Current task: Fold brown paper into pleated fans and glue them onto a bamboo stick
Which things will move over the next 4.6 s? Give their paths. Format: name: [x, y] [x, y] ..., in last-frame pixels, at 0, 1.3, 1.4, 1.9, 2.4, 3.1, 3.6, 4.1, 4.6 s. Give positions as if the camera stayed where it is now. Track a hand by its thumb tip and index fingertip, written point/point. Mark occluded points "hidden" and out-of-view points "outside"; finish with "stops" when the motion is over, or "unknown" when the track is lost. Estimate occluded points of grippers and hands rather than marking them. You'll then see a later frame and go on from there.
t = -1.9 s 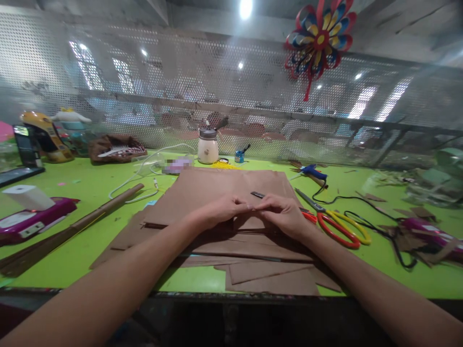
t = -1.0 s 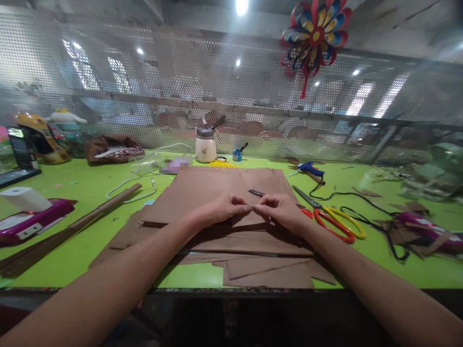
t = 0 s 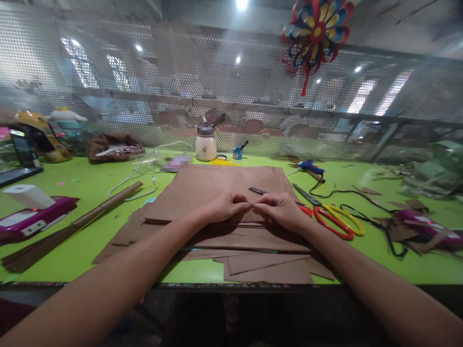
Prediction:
small pleated brown paper piece: [251, 207] [251, 206] [251, 206] [252, 204] [252, 201] [259, 195] [256, 217] [250, 211] [249, 213]
left hand: [253, 206]/[248, 214] [251, 206]/[241, 215] [252, 206]/[240, 215] [246, 206]/[243, 212] [244, 206]/[244, 208] [248, 199]/[247, 203] [255, 204]/[251, 210] [246, 209]/[241, 212] [243, 211]/[244, 213]
right hand: [255, 207]/[253, 211] [256, 205]/[259, 214] [256, 205]/[259, 213] [261, 202]/[266, 209] [266, 194]/[256, 193] [265, 193]/[257, 193] [253, 207]/[256, 217] [255, 210]/[255, 214] [257, 211]/[254, 216]

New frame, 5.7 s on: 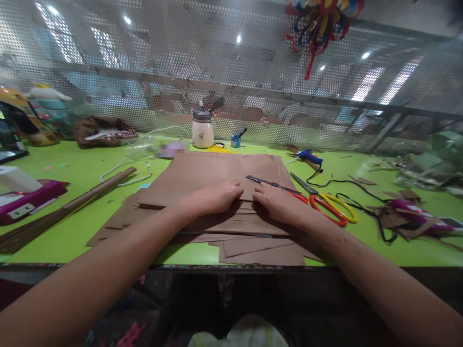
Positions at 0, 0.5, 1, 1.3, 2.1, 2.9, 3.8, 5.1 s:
small pleated brown paper piece: [247, 202] [245, 191] [247, 197] [248, 198] [247, 201] [255, 198] [246, 201] [251, 201]
left hand: [240, 200]/[236, 204] [246, 189]/[235, 200] [248, 193]/[238, 202] [248, 195]/[245, 201] [244, 200]/[235, 205] [246, 194]/[240, 199] [246, 193]/[243, 198] [242, 201]/[238, 204]
right hand: [258, 204]/[258, 207] [259, 199]/[256, 203] [252, 199]/[248, 194] [252, 197]/[252, 201] [256, 201]/[254, 204] [264, 196]/[252, 185] [253, 200]/[250, 204] [266, 202]/[266, 208]

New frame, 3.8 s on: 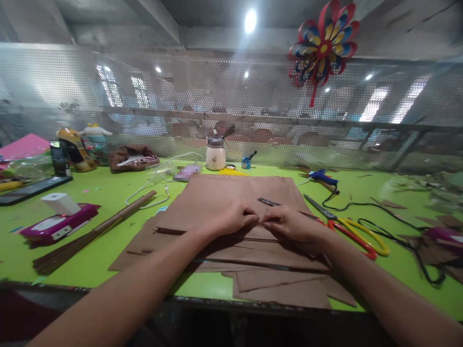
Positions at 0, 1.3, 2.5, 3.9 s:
left hand: [260, 217]/[257, 222] [256, 225]/[252, 228] [261, 218]/[244, 224] [261, 220]/[261, 225]
right hand: [267, 225]/[265, 229] [282, 227]/[282, 233] [272, 222]/[272, 225] [271, 222]/[272, 230]

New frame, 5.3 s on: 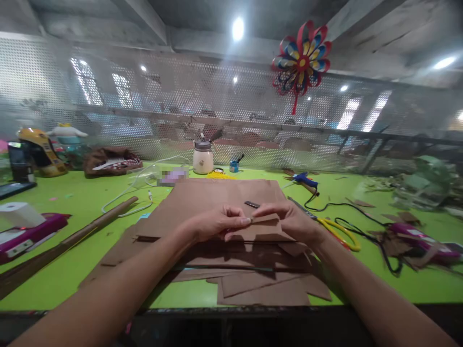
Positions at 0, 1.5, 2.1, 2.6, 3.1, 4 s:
small pleated brown paper piece: [260, 225] [247, 231] [248, 230] [249, 229] [246, 222] [255, 224]
left hand: [250, 220]/[241, 229] [243, 228]/[245, 231] [239, 227]/[237, 234] [241, 231]/[239, 235] [248, 221]/[234, 233] [255, 223]/[250, 231]
right hand: [265, 228]/[255, 217] [251, 230]/[249, 234] [261, 231]/[258, 235] [259, 233]/[261, 234] [257, 224]/[257, 228] [256, 223]/[258, 224]

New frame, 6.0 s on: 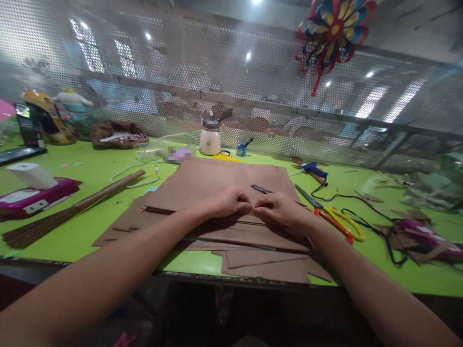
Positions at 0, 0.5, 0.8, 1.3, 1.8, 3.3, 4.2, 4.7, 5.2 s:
small pleated brown paper piece: [253, 211] [253, 211] [254, 212] [255, 213] [254, 211] [258, 203] [270, 200] [270, 195] [251, 209]
left hand: [251, 207]/[247, 213] [251, 209]/[249, 213] [252, 209]/[249, 215] [248, 212]/[243, 215] [248, 208]/[245, 213] [256, 203]/[245, 213] [260, 204]/[260, 213] [253, 188]/[255, 195] [250, 208]/[249, 211]
right hand: [256, 211]/[255, 215] [258, 211]/[255, 217] [260, 214]/[259, 218] [264, 217]/[265, 218] [265, 216]/[266, 218] [267, 202]/[272, 208] [270, 214]/[262, 201] [270, 201]/[264, 204] [254, 211]/[253, 214]

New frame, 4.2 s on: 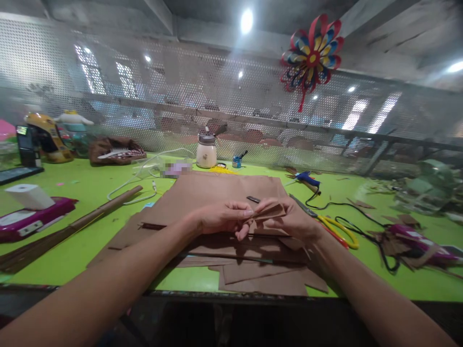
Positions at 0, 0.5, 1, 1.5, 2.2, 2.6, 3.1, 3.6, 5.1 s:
small pleated brown paper piece: [265, 213] [265, 207] [248, 222] [249, 222] [252, 223] [252, 220] [254, 222] [255, 225] [247, 208]
left hand: [255, 217]/[256, 226] [249, 201]/[251, 208] [247, 221]/[246, 224] [245, 221]/[246, 224] [250, 221]/[250, 225] [251, 222]/[252, 226] [251, 221]/[249, 226] [246, 224]/[244, 229] unknown
right hand: [265, 226]/[257, 213] [265, 213]/[260, 216] [251, 224]/[250, 226] [252, 223]/[253, 226] [255, 223]/[253, 227] [256, 224]/[252, 229] [261, 226]/[259, 230] [269, 227]/[264, 231] [260, 209]/[256, 211]

